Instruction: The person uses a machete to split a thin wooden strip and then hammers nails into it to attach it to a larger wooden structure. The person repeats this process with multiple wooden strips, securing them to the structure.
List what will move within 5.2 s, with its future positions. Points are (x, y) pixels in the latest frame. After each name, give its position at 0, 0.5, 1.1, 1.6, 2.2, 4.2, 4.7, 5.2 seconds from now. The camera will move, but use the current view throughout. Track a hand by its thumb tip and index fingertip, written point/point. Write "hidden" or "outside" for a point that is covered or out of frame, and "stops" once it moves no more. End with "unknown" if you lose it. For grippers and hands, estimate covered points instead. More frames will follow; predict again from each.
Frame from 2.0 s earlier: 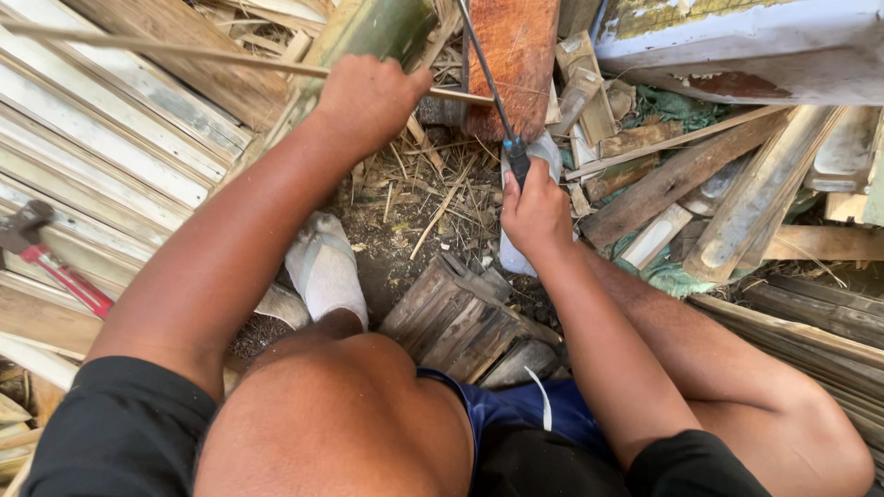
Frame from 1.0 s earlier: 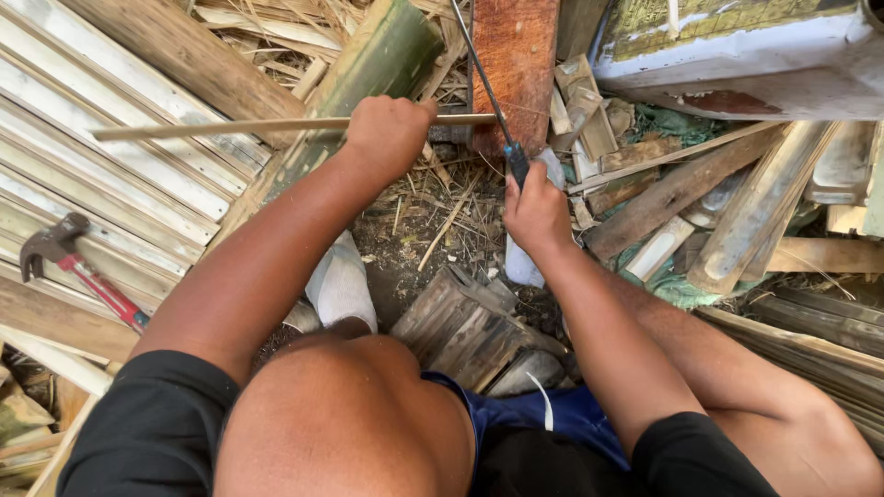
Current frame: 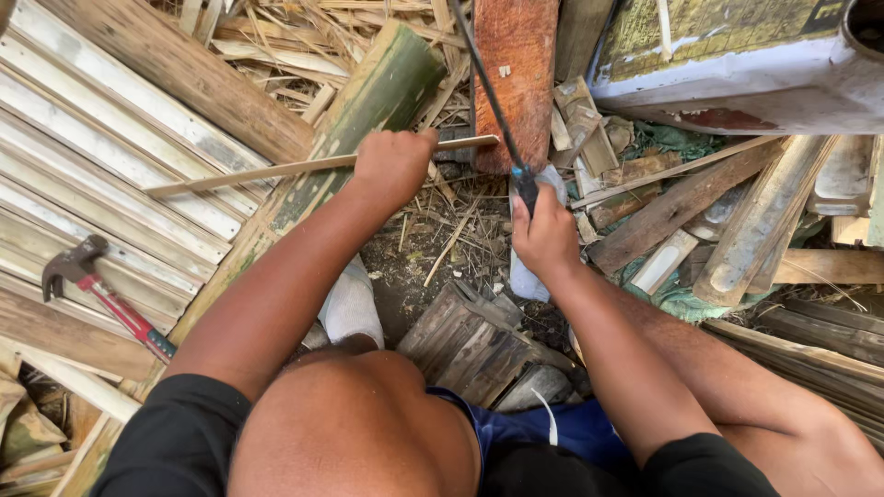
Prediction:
machete with black and blue handle: (495, 108) (504, 107) (494, 113) (496, 122) (390, 127) (249, 268) (317, 198) (517, 139)
thin tan bamboo strip: (322, 163) (328, 162) (324, 161) (165, 127) hidden hidden hidden hidden
left hand: (413, 154)/(421, 147) (415, 156)/(424, 147) (417, 159)/(429, 144) (188, 134)/(120, 108) (138, 161)/(98, 163) unknown
right hand: (515, 201)/(531, 185) (518, 209)/(533, 190) (512, 198)/(530, 190) (509, 209)/(528, 202) (426, 222)/(440, 210) (257, 257)/(271, 235) (343, 175)/(358, 155) (534, 236)/(546, 209)

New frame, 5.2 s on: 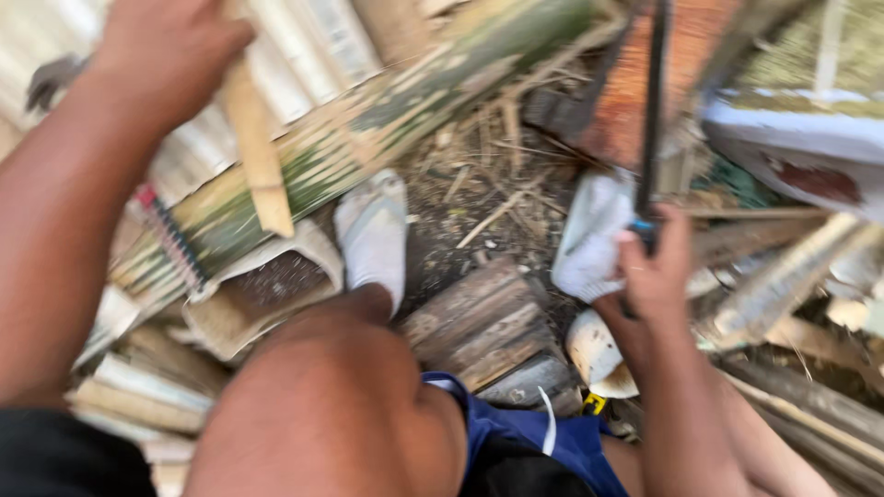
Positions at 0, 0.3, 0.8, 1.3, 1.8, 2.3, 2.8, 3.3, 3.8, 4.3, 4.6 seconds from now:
machete with black and blue handle: (653, 124) (690, 144) (686, 131) (669, 116) (704, 92) (637, 84) (629, 95) (626, 94) (635, 86) (710, 109) outside
thin tan bamboo strip: hidden (442, 69) (511, 83) (580, 77) (510, 16) (510, 1) (500, 7) outside outside (502, 11) (509, 0)
right hand: (623, 235)/(645, 211) (635, 243)/(659, 222) (652, 228)/(659, 209) (646, 201)/(666, 186) (671, 200)/(683, 194) (625, 194)/(646, 185) (619, 198)/(634, 189) (618, 203)/(633, 193) (608, 194)/(616, 185) (644, 216)/(643, 186) (777, 260)/(757, 218)

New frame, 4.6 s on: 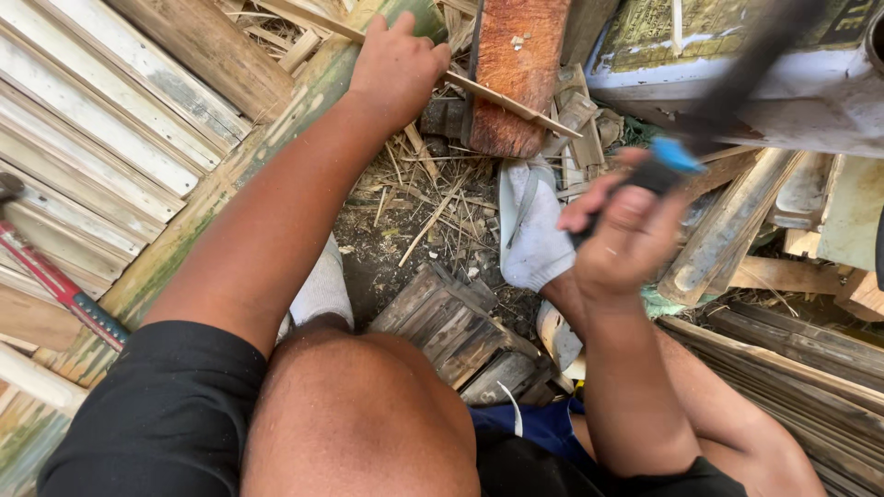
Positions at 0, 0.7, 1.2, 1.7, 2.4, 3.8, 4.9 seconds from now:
machete with black and blue handle: (732, 94) (714, 90) (526, 70) (505, 61) (504, 73) (630, 88) (493, 79)
thin tan bamboo strip: (366, 40) (364, 35) (359, 27) (353, 19) (347, 46) (353, 42) (355, 46)
right hand: (626, 202)/(614, 169) (605, 192)/(602, 174) (520, 174)/(528, 179) (506, 168)/(526, 169) (510, 179)/(520, 175) (520, 193)/(533, 183) (496, 171)/(515, 173)

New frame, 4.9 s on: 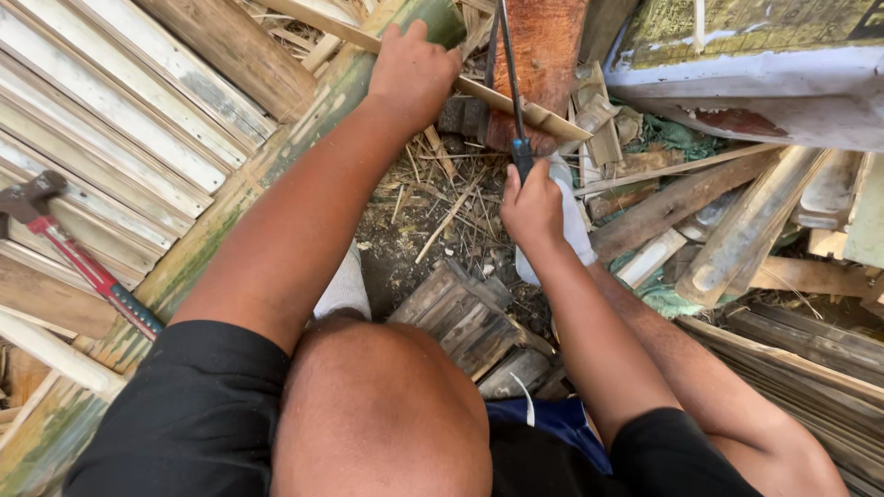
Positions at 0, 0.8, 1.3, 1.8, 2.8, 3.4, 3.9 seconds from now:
machete with black and blue handle: (512, 80) (513, 86) (524, 51) (493, 64) stops
thin tan bamboo strip: (378, 47) (366, 40) (261, 90) (121, 119) (158, 178) (21, 200) (21, 200)
red-handled claw hammer: (83, 262) (83, 262) (83, 262) (83, 262) (83, 262) (73, 238) (229, 240)
left hand: (437, 81)/(447, 70) (439, 85)/(447, 71) (309, 139)/(310, 136) (161, 139)/(102, 90) (139, 114)/(136, 122) (204, 362)/(208, 361) (237, 314)/(237, 302)
right hand: (513, 171)/(532, 174) (521, 180)/(536, 179) (531, 159)/(560, 141) (434, 161)/(442, 129) (146, 339)/(118, 328) (100, 289)/(57, 254) (229, 304)/(224, 267)

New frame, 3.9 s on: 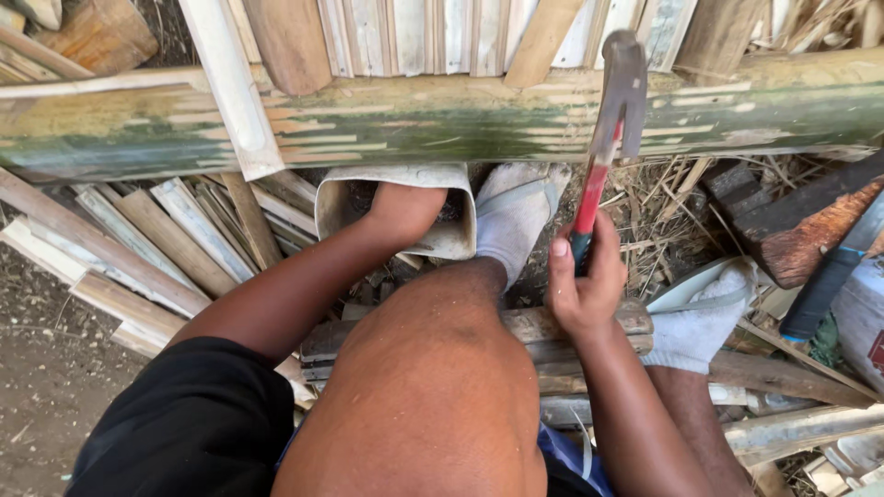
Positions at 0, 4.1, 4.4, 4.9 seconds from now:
thin tan bamboo strip: (543, 36) (518, 33) outside outside
red-handled claw hammer: (598, 173) outside (579, 166) (590, 199)
left hand: (440, 185)/(442, 171) outside (406, 219)/(411, 222) (405, 203)/(412, 185)
right hand: (561, 238)/(591, 204) (784, 86)/(738, 124) (585, 223)/(586, 235) (583, 255)/(574, 268)

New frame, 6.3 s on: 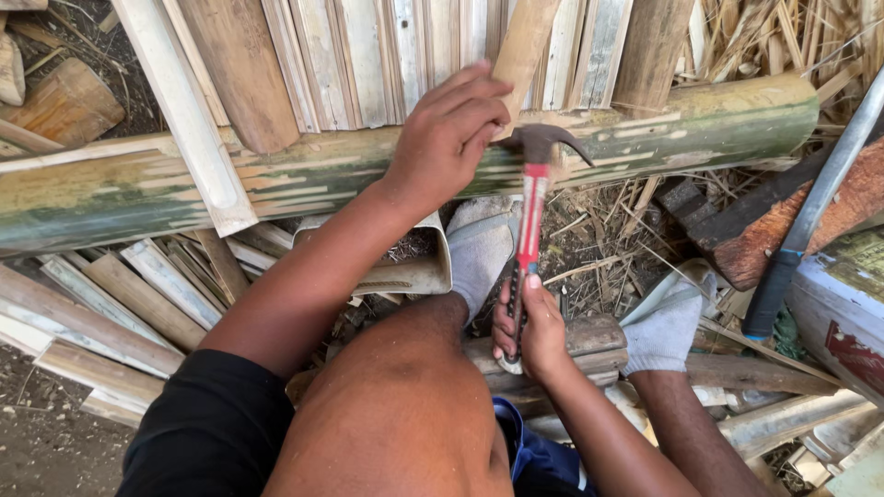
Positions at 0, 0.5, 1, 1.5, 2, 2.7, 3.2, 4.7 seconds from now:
thin tan bamboo strip: (524, 52) (521, 54) (518, 55) (518, 52) (535, 59) (507, 60) (492, 57) (490, 33)
red-handled claw hammer: (529, 235) (572, 217) (566, 218) (541, 197) (596, 217) (553, 216) (526, 184) (522, 182)
small metal nail: hidden hidden hidden hidden (497, 132) (478, 110) hidden hidden
left hand: (489, 128)/(492, 120) (489, 130)/(489, 131) (491, 129)/(487, 133) (483, 128)/(489, 127) (528, 106)/(494, 68) (507, 85)/(479, 61) (509, 83)/(485, 65) (503, 91)/(482, 49)
right hand: (536, 275)/(506, 298) (567, 279)/(553, 288) (561, 275)/(563, 280) (550, 259)/(563, 273) (589, 276)/(573, 289) (554, 274)/(550, 290) (533, 248)/(542, 258) (530, 231)/(542, 229)

